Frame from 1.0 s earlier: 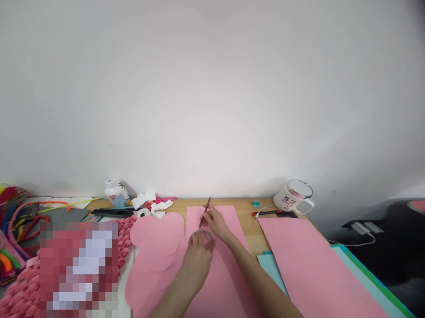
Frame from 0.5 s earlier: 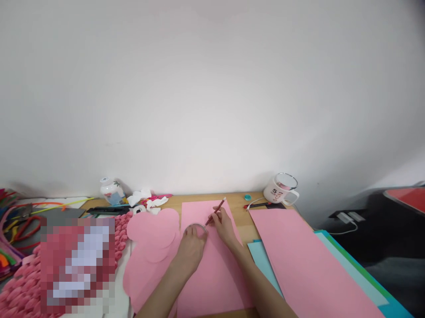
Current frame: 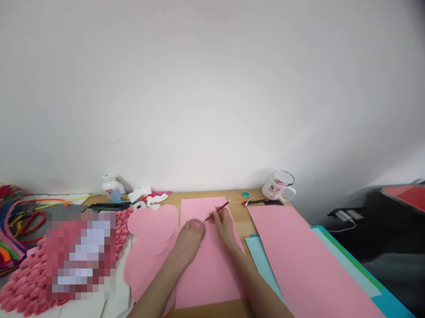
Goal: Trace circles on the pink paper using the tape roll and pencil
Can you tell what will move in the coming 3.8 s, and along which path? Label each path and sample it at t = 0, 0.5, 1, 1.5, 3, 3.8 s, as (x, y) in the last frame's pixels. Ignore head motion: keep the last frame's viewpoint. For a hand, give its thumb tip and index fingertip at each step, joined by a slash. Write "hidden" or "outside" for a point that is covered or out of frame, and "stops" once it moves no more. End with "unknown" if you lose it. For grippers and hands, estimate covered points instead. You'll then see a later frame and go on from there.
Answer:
red pencil: (218, 210) (220, 216) (228, 237) (226, 246) (207, 269) (194, 271)
right hand: (214, 211)/(216, 209) (216, 216)/(218, 215) (222, 233)/(224, 236) (217, 241)/(214, 241) (204, 266)/(196, 262) (192, 262)/(184, 255)

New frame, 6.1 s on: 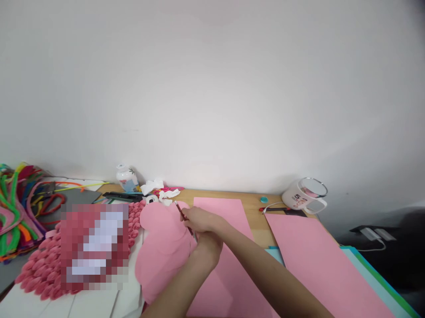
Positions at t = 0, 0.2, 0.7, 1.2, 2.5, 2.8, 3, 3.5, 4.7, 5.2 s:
red pencil: (185, 219) (188, 209) (205, 200) (229, 211) (258, 229) (260, 225) (261, 213) hidden (238, 202) (258, 211)
thin tape roll: hidden (206, 237) (206, 233) (209, 234) (235, 231) stops
left hand: (227, 242)/(224, 233) (211, 245)/(218, 231) (209, 238)/(215, 228) (203, 239)/(213, 233) (229, 249)/(235, 239) (227, 250)/(234, 246) (228, 250)/(234, 247) (231, 247)/(237, 238) (241, 242)/(244, 230) (240, 239)/(246, 233)
right hand: (188, 224)/(182, 224) (190, 215)/(185, 214) (206, 204)/(202, 203) (227, 211)/(226, 211) (255, 225)/(254, 230) (257, 220)/(255, 226) (258, 212)/(256, 215) unknown

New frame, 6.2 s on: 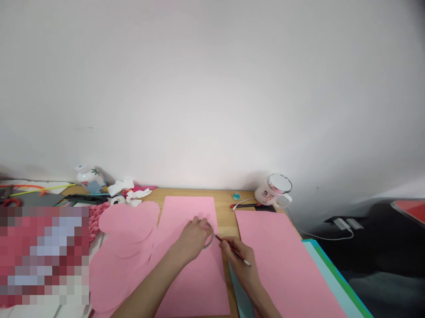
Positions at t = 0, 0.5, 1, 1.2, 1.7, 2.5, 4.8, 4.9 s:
red pencil: (232, 250) (222, 272) (210, 276) (209, 275) (226, 275) (198, 279) (179, 222) (179, 217)
right hand: (222, 242)/(219, 244) (214, 263)/(209, 262) (204, 269)/(198, 266) (205, 269)/(198, 265) (219, 270)/(213, 266) (198, 265)/(190, 259) (180, 226)/(173, 221) (181, 221)/(174, 216)

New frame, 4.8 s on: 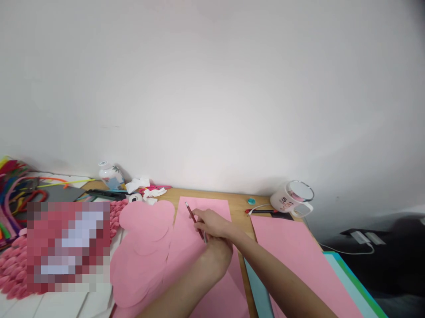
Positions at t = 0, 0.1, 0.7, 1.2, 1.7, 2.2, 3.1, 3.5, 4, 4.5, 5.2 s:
red pencil: (196, 222) (196, 217) (214, 204) (234, 209) (252, 261) (263, 276) (239, 235) (242, 235) (242, 234) (239, 234) (234, 238)
thin tape roll: hidden (217, 237) (217, 236) (217, 237) (218, 237) (220, 270) (223, 278) stops
right hand: (198, 226)/(190, 221) (198, 221)/(191, 216) (214, 206)/(212, 205) (231, 209)/(233, 206) (250, 258)/(245, 257) (260, 272)/(255, 272) (237, 234)/(237, 236) (240, 233)/(239, 236) (239, 232)/(240, 234) (234, 234)/(235, 234) (228, 239)/(231, 236)

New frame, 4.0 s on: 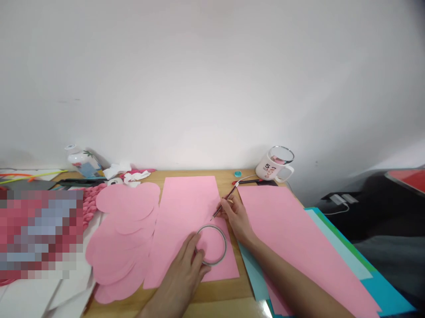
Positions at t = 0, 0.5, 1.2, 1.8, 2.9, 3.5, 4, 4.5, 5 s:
red pencil: (224, 201) (222, 202) (217, 206) (215, 207) (257, 250) (259, 275) (244, 308) (227, 314) (237, 315)
left hand: (205, 264)/(207, 251) (207, 262)/(222, 246) (210, 262)/(224, 245) (213, 262)/(223, 247) (214, 256)/(221, 257) (207, 250)/(224, 249) (210, 249)/(223, 250) stops
right hand: (221, 199)/(224, 202) (217, 202)/(219, 203) (211, 207)/(215, 206) (211, 208)/(212, 204) (247, 250)/(251, 246) (247, 267)/(239, 260) (231, 298)/(223, 290) (217, 302)/(208, 293) (229, 306)/(219, 300)

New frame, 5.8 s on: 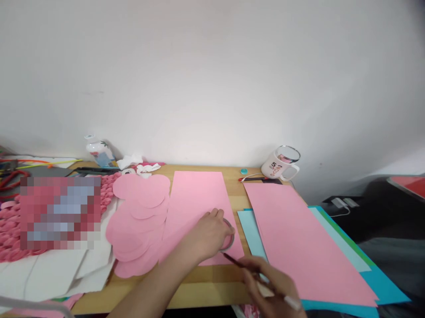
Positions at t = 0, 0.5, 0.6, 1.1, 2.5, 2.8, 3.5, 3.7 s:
red pencil: (259, 278) (224, 187) (207, 194) (193, 214) (192, 215) (194, 210) (209, 193) (214, 192)
left hand: (219, 235)/(230, 237) (223, 246)/(227, 236) (223, 245)/(226, 234) (228, 236)/(225, 224) (229, 234)/(226, 225) (228, 233)/(225, 224) (225, 238)/(228, 234) (226, 236)/(226, 233)
right hand: (247, 266)/(239, 262) (215, 189)/(214, 194) (202, 195)/(203, 199) (192, 222)/(199, 223) (190, 225)/(198, 224) (190, 216)/(199, 216) (210, 196)/(214, 201) (216, 195)/(219, 200)

